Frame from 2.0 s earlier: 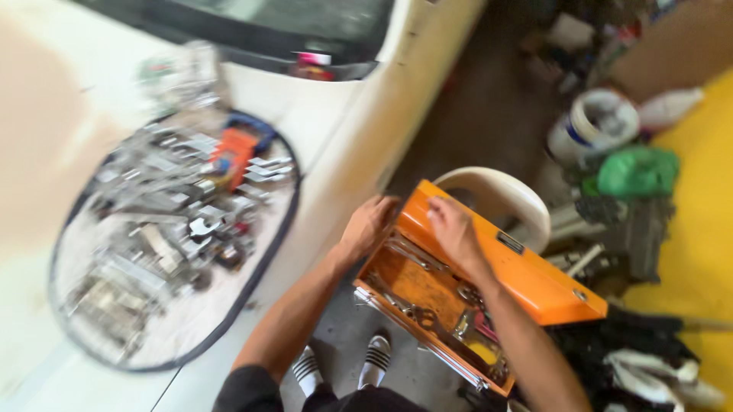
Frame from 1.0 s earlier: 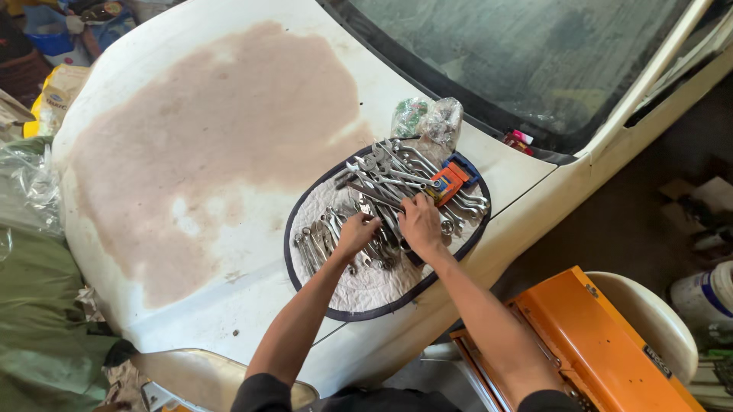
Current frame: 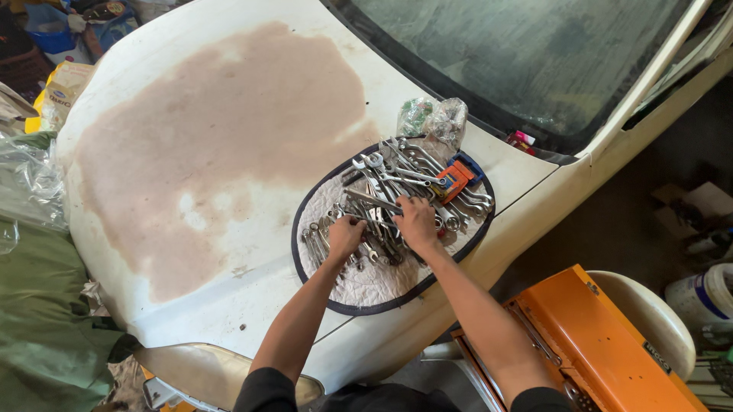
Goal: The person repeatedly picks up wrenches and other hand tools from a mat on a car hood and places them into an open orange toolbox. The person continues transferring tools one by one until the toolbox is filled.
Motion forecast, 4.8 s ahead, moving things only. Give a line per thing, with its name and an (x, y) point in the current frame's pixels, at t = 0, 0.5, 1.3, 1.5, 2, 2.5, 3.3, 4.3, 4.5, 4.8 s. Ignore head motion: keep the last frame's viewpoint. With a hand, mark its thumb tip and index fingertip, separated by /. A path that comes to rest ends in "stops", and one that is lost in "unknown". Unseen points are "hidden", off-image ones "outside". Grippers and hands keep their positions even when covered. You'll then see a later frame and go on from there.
dark metal files: (373, 200) (377, 202) (361, 202) (384, 210) (533, 283) (611, 393) outside outside outside outside
left hand: (364, 222)/(359, 225) (368, 224)/(364, 227) (364, 206)/(368, 209) (389, 209)/(394, 211) (539, 287)/(540, 289) (609, 376)/(605, 380) outside outside/(532, 411) outside (558, 400)/(561, 394)
right hand: (394, 219)/(399, 203) (394, 211)/(398, 204) (384, 228)/(380, 219) (416, 228)/(412, 220) (552, 326)/(543, 315) outside outside outside outside outside

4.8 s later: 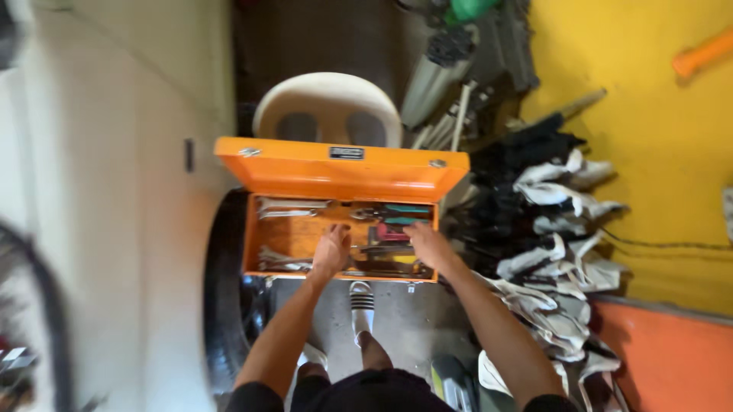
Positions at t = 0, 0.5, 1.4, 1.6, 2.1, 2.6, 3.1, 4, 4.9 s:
large silver combination wrench: outside outside outside outside outside outside outside (12, 320) (309, 230)
left hand: (348, 235)/(347, 226) (119, 269)/(117, 257) outside outside outside outside outside (27, 277)/(48, 253) (298, 229)/(297, 221)
right hand: (413, 241)/(405, 229) (176, 251)/(154, 235) outside outside outside outside outside (188, 282)/(191, 275) (356, 231)/(356, 224)

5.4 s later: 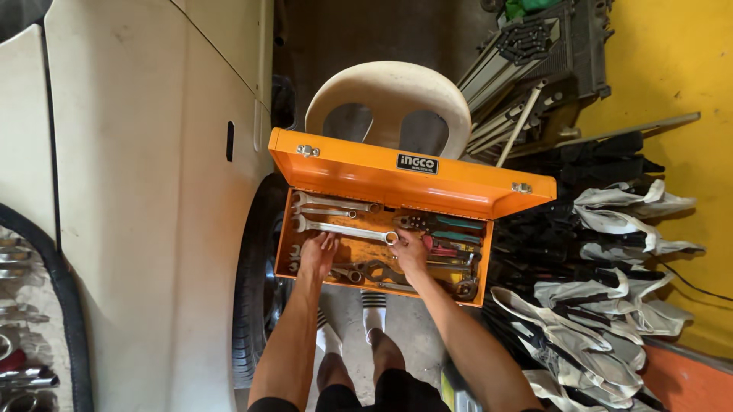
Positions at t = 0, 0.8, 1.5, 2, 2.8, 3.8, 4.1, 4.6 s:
large silver combination wrench: (345, 230) (334, 242) (339, 243) stops
silver combination wrench: hidden hidden hidden outside outside (18, 325) (254, 256) (346, 247)
left hand: (324, 229)/(328, 225) (315, 241)/(314, 230) outside outside outside outside/(56, 278) (220, 246)/(259, 235) (323, 239)/(325, 233)
right hand: (392, 237)/(393, 225) (380, 242)/(383, 226) outside outside outside (119, 363)/(131, 329) (304, 287)/(307, 276) (405, 252)/(399, 243)

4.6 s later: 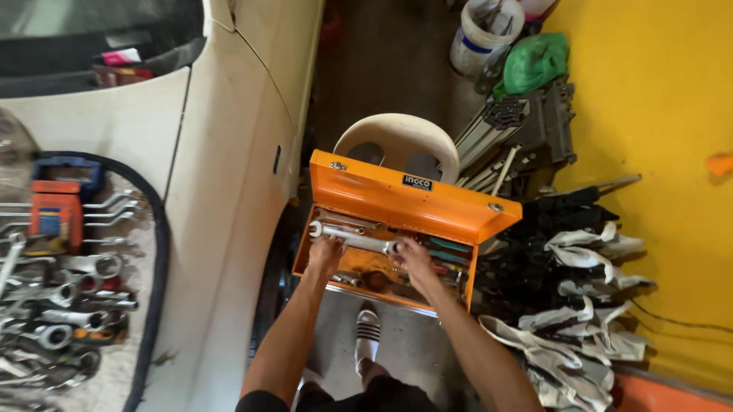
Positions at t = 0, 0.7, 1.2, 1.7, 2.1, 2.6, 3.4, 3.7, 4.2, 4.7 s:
left hand: (335, 234)/(337, 230) (330, 236)/(330, 230) (336, 239)/(337, 233) (311, 216)/(311, 208) (158, 224)/(162, 213) (36, 313)/(41, 302) (30, 294)/(40, 282) (20, 310)/outside outside outside
right hand: (398, 246)/(393, 240) (377, 239)/(373, 239) (380, 245)/(380, 244) (356, 203)/(358, 191) (192, 220)/(185, 202) (85, 313)/(67, 290) (35, 302)/(49, 289) (32, 263)/(48, 258) (11, 268)/(19, 270) (84, 266)/(92, 267)

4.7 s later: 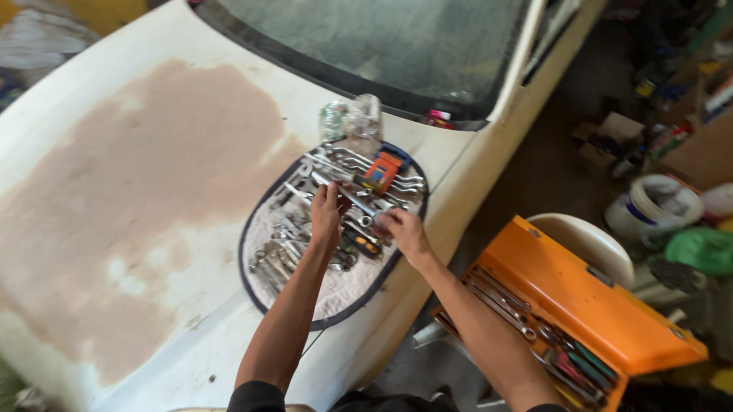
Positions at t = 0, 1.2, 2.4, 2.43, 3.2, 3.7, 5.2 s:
silver combination wrench: (349, 197) (522, 300) (481, 303) (482, 305) (506, 297) stops
left hand: (332, 183)/(343, 184) (501, 291)/(505, 296) (472, 300)/(471, 296) (472, 300)/(470, 297) (510, 263)/(514, 257) (439, 221)/(442, 214) (347, 196)/(353, 193)
right hand: (381, 217)/(379, 221) (566, 332)/(559, 327) (512, 329)/(510, 331) (513, 330)/(510, 332) (544, 276)/(546, 267) (475, 211)/(473, 199) (393, 220)/(384, 216)

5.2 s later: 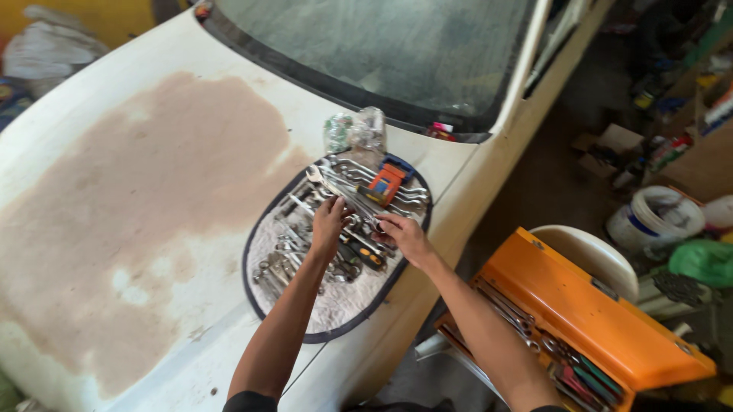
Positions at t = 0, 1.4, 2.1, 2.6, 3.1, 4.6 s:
silver combination wrench: (345, 198) (521, 307) (496, 305) (505, 303) stops
left hand: (339, 200)/(344, 197) (495, 309)/(494, 303) (480, 312)/(476, 304) (491, 302)/(494, 299) (482, 256)/(483, 253) (333, 229)/(334, 223)
right hand: (384, 223)/(375, 219) (549, 337)/(544, 334) (514, 333)/(511, 332) (525, 323)/(524, 317) (520, 250)/(518, 244) (349, 227)/(353, 219)

